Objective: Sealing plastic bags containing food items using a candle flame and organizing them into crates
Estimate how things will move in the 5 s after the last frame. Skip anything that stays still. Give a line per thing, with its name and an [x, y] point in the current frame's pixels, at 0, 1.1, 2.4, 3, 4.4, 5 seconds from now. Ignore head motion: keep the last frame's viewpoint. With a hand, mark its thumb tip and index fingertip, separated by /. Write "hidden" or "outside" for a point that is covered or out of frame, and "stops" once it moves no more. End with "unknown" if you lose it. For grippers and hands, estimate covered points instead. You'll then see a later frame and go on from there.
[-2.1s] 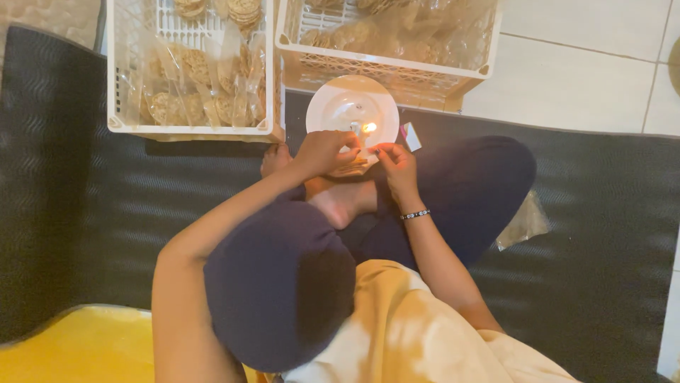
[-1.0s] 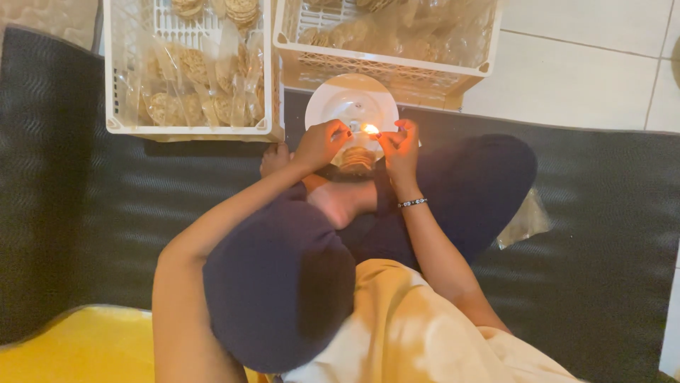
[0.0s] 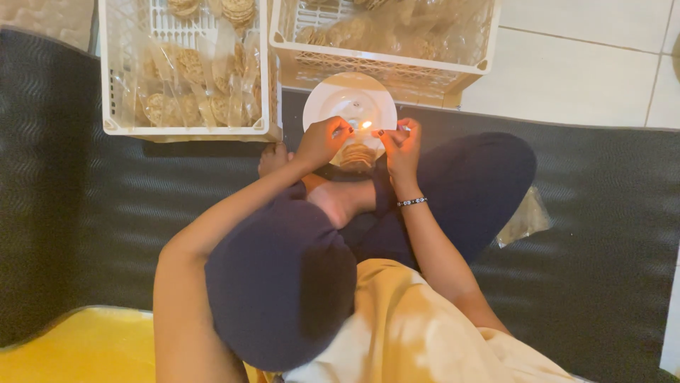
clear plastic bag of round crackers: [357, 153] [355, 154] [353, 159] [349, 172] [346, 178] [345, 176]
left hand: [349, 130]/[350, 132] [345, 131]/[346, 132] [349, 142]/[346, 139] [350, 160]/[345, 158] [346, 172]/[344, 167] [345, 169]/[342, 165]
right hand: [379, 130]/[399, 121] [376, 130]/[396, 122] [379, 140]/[393, 135] [357, 164]/[361, 151] [353, 172]/[354, 173] [349, 171]/[350, 169]

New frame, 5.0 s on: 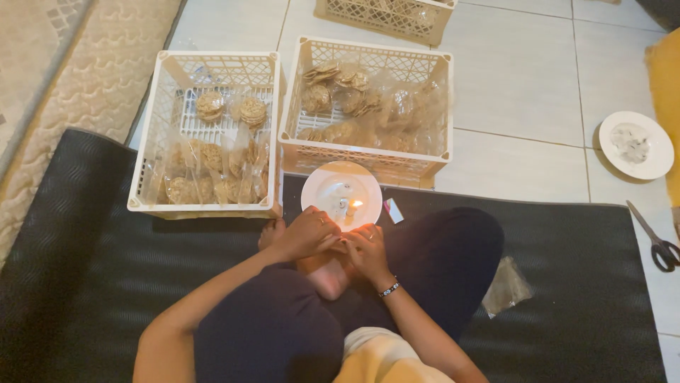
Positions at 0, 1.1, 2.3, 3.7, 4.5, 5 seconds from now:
clear plastic bag of round crackers: [338, 245] [340, 245] [338, 244] [349, 234] [350, 229] [352, 228]
left hand: [338, 239]/[335, 235] [336, 237]/[331, 233] [338, 235]/[334, 231] [340, 222]/[339, 222] [338, 215]/[337, 217] [340, 209]/[341, 212]
right hand: [342, 239]/[342, 238] [345, 235]/[345, 236] [348, 233]/[346, 233] [362, 216]/[363, 219] [367, 209]/[365, 210] [372, 207]/[370, 208]

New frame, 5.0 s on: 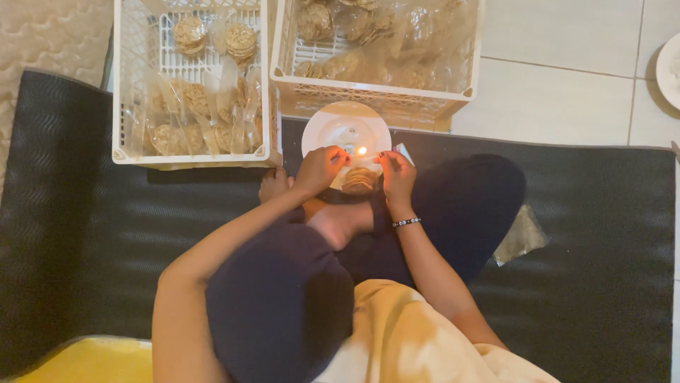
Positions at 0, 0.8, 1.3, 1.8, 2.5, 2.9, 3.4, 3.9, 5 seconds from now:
clear plastic bag of round crackers: [359, 177] [360, 176] [361, 176] [363, 176] [353, 186] [347, 195] [347, 195] [344, 195] [341, 195]
left hand: [346, 156]/[348, 159] [346, 156]/[346, 157] [349, 154]/[348, 156] [350, 154]/[350, 155] [348, 171]/[338, 171] [349, 180]/[340, 183] [347, 180]/[339, 183] stops
right hand: [381, 153]/[380, 155] [380, 153]/[379, 153] [382, 152]/[381, 153] [386, 153]/[384, 154] [367, 180]/[376, 164] [355, 191]/[359, 182] [354, 191]/[355, 185] [349, 194]/[354, 184] [347, 193]/[350, 180]

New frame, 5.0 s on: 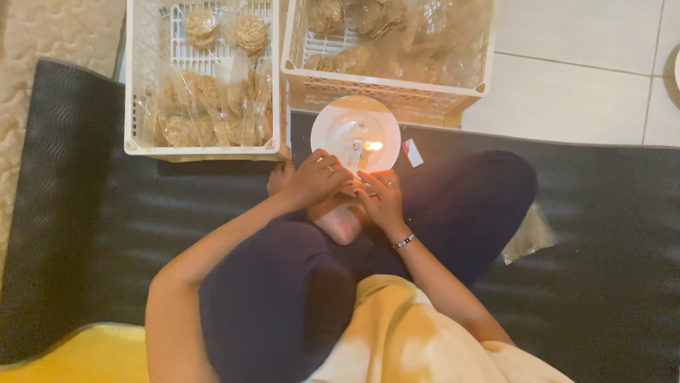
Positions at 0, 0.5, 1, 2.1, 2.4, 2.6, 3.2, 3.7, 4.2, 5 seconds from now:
clear plastic bag of round crackers: [350, 190] [350, 190] [351, 195] [348, 187] [348, 187] [348, 188] [348, 189] [351, 186] [352, 186] [362, 179]
left hand: [352, 179]/[343, 180] [349, 178]/[343, 179] [351, 186]/[346, 182] [350, 176]/[341, 174] [345, 175]/[342, 171] [345, 175]/[341, 172] [346, 180]/[342, 177] [344, 176]/[341, 173] [346, 175]/[343, 172] [344, 166]/[342, 164]
right hand: [355, 188]/[358, 175] [358, 185]/[353, 182] [355, 189]/[354, 186] [365, 175]/[360, 175] [364, 174]/[364, 174] [361, 174]/[363, 173] [358, 177]/[358, 175] [369, 170]/[369, 171] [371, 169]/[370, 168] [384, 155]/[391, 149]

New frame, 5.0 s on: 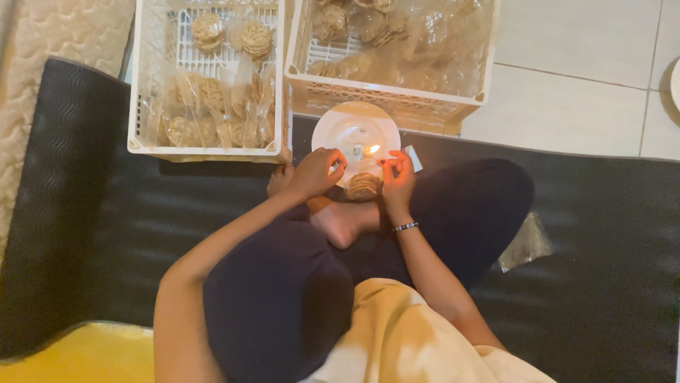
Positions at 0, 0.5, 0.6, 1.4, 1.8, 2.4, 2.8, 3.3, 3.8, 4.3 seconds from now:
clear plastic bag of round crackers: [362, 182] [361, 180] [360, 180] [358, 179] [358, 178] [356, 178] [353, 180] [348, 188] stops
left hand: [345, 169]/[343, 167] [341, 169]/[339, 165] [340, 169]/[339, 165] [336, 170]/[334, 168] [337, 169]/[334, 168] [336, 172]/[332, 169] [334, 173]/[329, 171] [345, 180]/[342, 173] [346, 183]/[344, 179] [345, 185]/[343, 179]
right hand: [384, 159]/[391, 153] [381, 158]/[398, 154] [383, 158]/[398, 155] [376, 156]/[393, 156] [378, 156]/[395, 154] [373, 157]/[392, 153] [369, 159]/[390, 153] [356, 176]/[376, 171] [350, 187]/[351, 176] [353, 183]/[354, 174]

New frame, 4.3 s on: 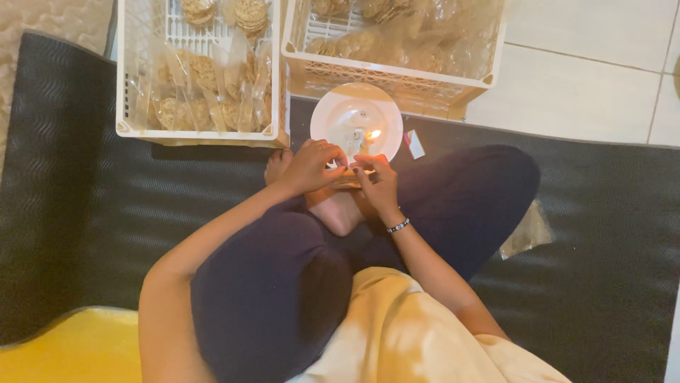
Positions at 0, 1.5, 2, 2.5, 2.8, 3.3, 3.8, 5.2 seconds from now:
clear plastic bag of round crackers: [346, 178] [343, 176] [345, 180] [342, 180] [344, 179] [341, 180] [345, 180] [369, 164]
left hand: [345, 172]/[343, 166] [350, 185]/[353, 143] [352, 178]/[351, 165] [351, 161]/[345, 165] [353, 177]/[352, 161] [341, 150]/[339, 158] [346, 168]/[343, 168] [347, 148]/[345, 147]
right hand: [353, 169]/[354, 160] [355, 167]/[353, 166] [356, 168]/[355, 166] [354, 169]/[353, 169] [356, 169]/[354, 168] [357, 167]/[356, 167] [355, 168]/[356, 167] [399, 145]/[398, 143]

